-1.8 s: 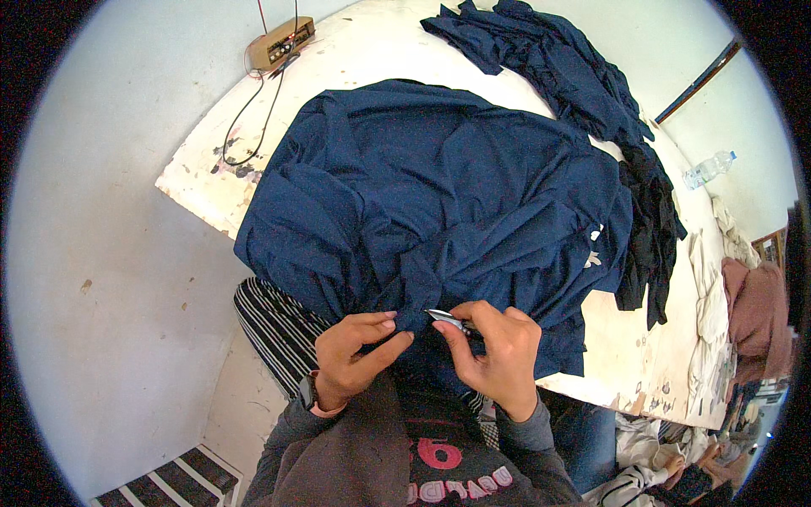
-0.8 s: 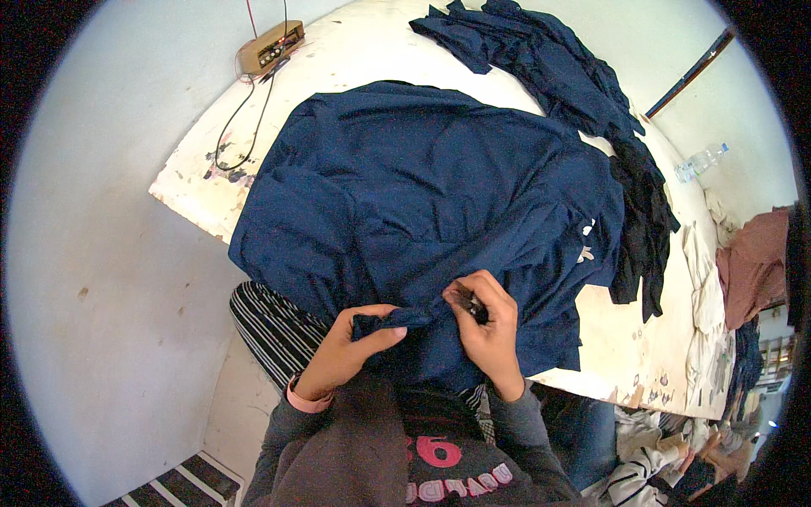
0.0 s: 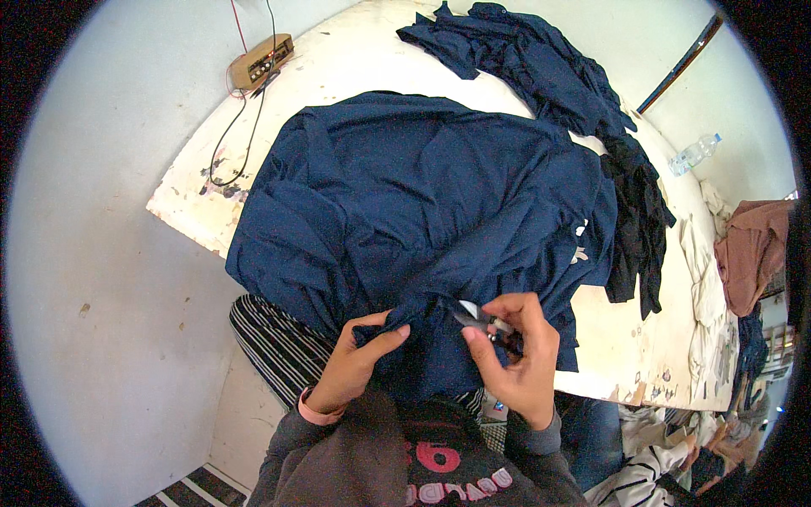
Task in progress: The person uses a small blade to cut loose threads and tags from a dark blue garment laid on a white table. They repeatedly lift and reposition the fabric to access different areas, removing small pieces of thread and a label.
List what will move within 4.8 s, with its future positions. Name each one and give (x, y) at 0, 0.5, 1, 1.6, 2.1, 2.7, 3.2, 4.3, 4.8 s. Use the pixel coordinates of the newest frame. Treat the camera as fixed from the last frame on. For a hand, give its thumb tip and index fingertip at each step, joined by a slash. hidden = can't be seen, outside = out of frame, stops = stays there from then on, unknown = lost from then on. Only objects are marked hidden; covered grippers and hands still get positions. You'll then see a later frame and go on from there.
small black thread snips: (490, 327) (455, 319) (469, 321) (494, 412) (469, 381) (469, 387) (462, 321) (491, 327) (450, 389)
left hand: (401, 331)/(396, 317) (424, 338)/(425, 307) (422, 340)/(429, 306) (390, 317)/(400, 295) (396, 316)/(401, 298) (386, 316)/(379, 297) (405, 304)/(414, 290) (424, 301)/(410, 297) (425, 296)/(408, 297)
right hand: (460, 328)/(482, 310) (444, 325)/(462, 317) (449, 323)/(463, 312) (468, 428)/(455, 420) (447, 386)/(431, 366) (432, 404)/(430, 396) (476, 335)/(476, 328) (455, 317)/(456, 306) (423, 362)/(455, 361)

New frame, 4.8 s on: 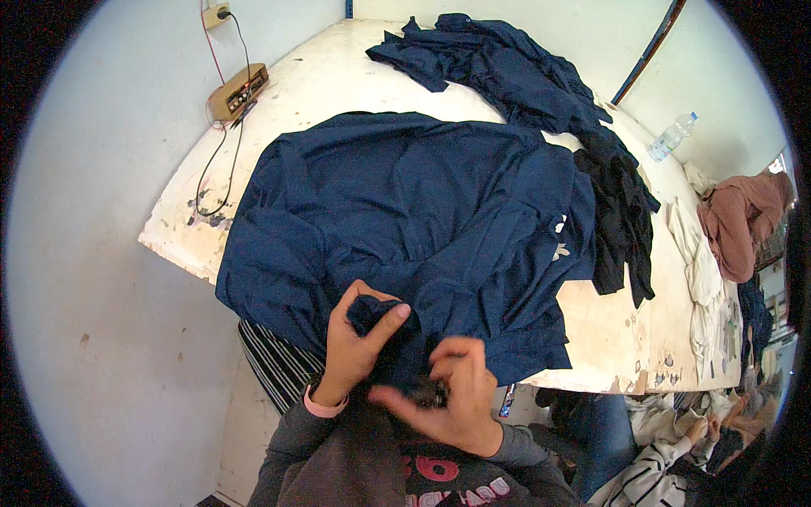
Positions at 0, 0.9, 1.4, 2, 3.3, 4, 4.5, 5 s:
small black thread snips: (435, 394) (472, 323) (486, 322) (486, 330) (447, 312) (467, 302) (405, 223) (398, 273)
left hand: (404, 306)/(388, 309) (393, 312)/(406, 290) (403, 323)/(412, 286) (392, 312)/(403, 277) (395, 315)/(405, 278) (350, 318)/(346, 277) (371, 187)/(365, 182) (394, 226)/(389, 221)
right hand: (406, 370)/(438, 367) (447, 315)/(462, 307) (447, 309)/(453, 303) (453, 341)/(468, 310) (451, 322)/(455, 300) (426, 298)/(435, 294) (425, 222)/(413, 205) (407, 257)/(394, 250)

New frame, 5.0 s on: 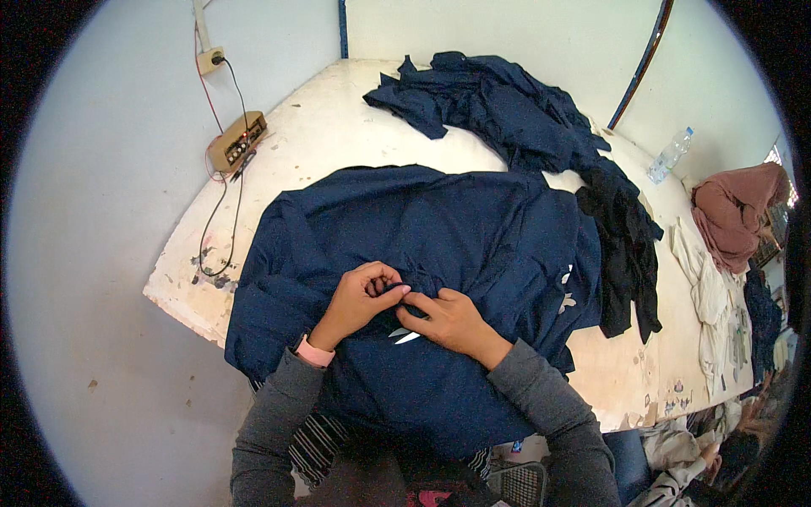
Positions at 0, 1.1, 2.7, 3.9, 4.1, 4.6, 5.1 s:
dark blue garment: (408, 298) (409, 291) (384, 275) (393, 289) (383, 300) (366, 315) (365, 310)
small black thread snips: (408, 335) (429, 308) (531, 261) (530, 266) (577, 235) (616, 248) (605, 248)
left hand: (403, 288)/(398, 282) (403, 301)/(405, 292) (266, 286)/(251, 254) (352, 355)/(334, 334) (239, 334)/(226, 316) (200, 328)/(199, 339) (198, 317)/(214, 331)
right hand: (417, 318)/(404, 312) (428, 308)/(420, 276) (507, 268)/(508, 248) (542, 260)/(548, 217) (579, 242)/(582, 216) (591, 257)/(593, 247) (583, 261)/(592, 231)

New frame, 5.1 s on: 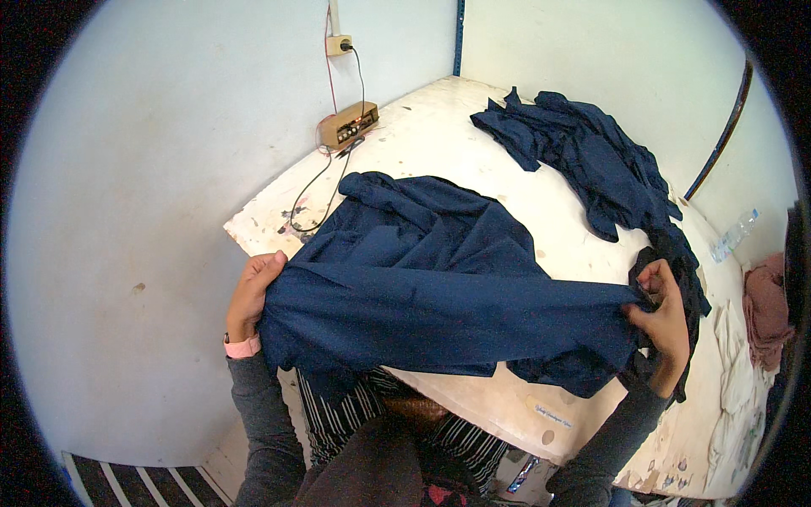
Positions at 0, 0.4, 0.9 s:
small black thread snips: (649, 297) (649, 277) (514, 330)
left hand: (282, 257)/(290, 275) (327, 288)/(316, 303) (396, 358)/(375, 345)
right hand: (628, 304)/(641, 279) (648, 287)/(652, 271) (475, 336)/(477, 324)

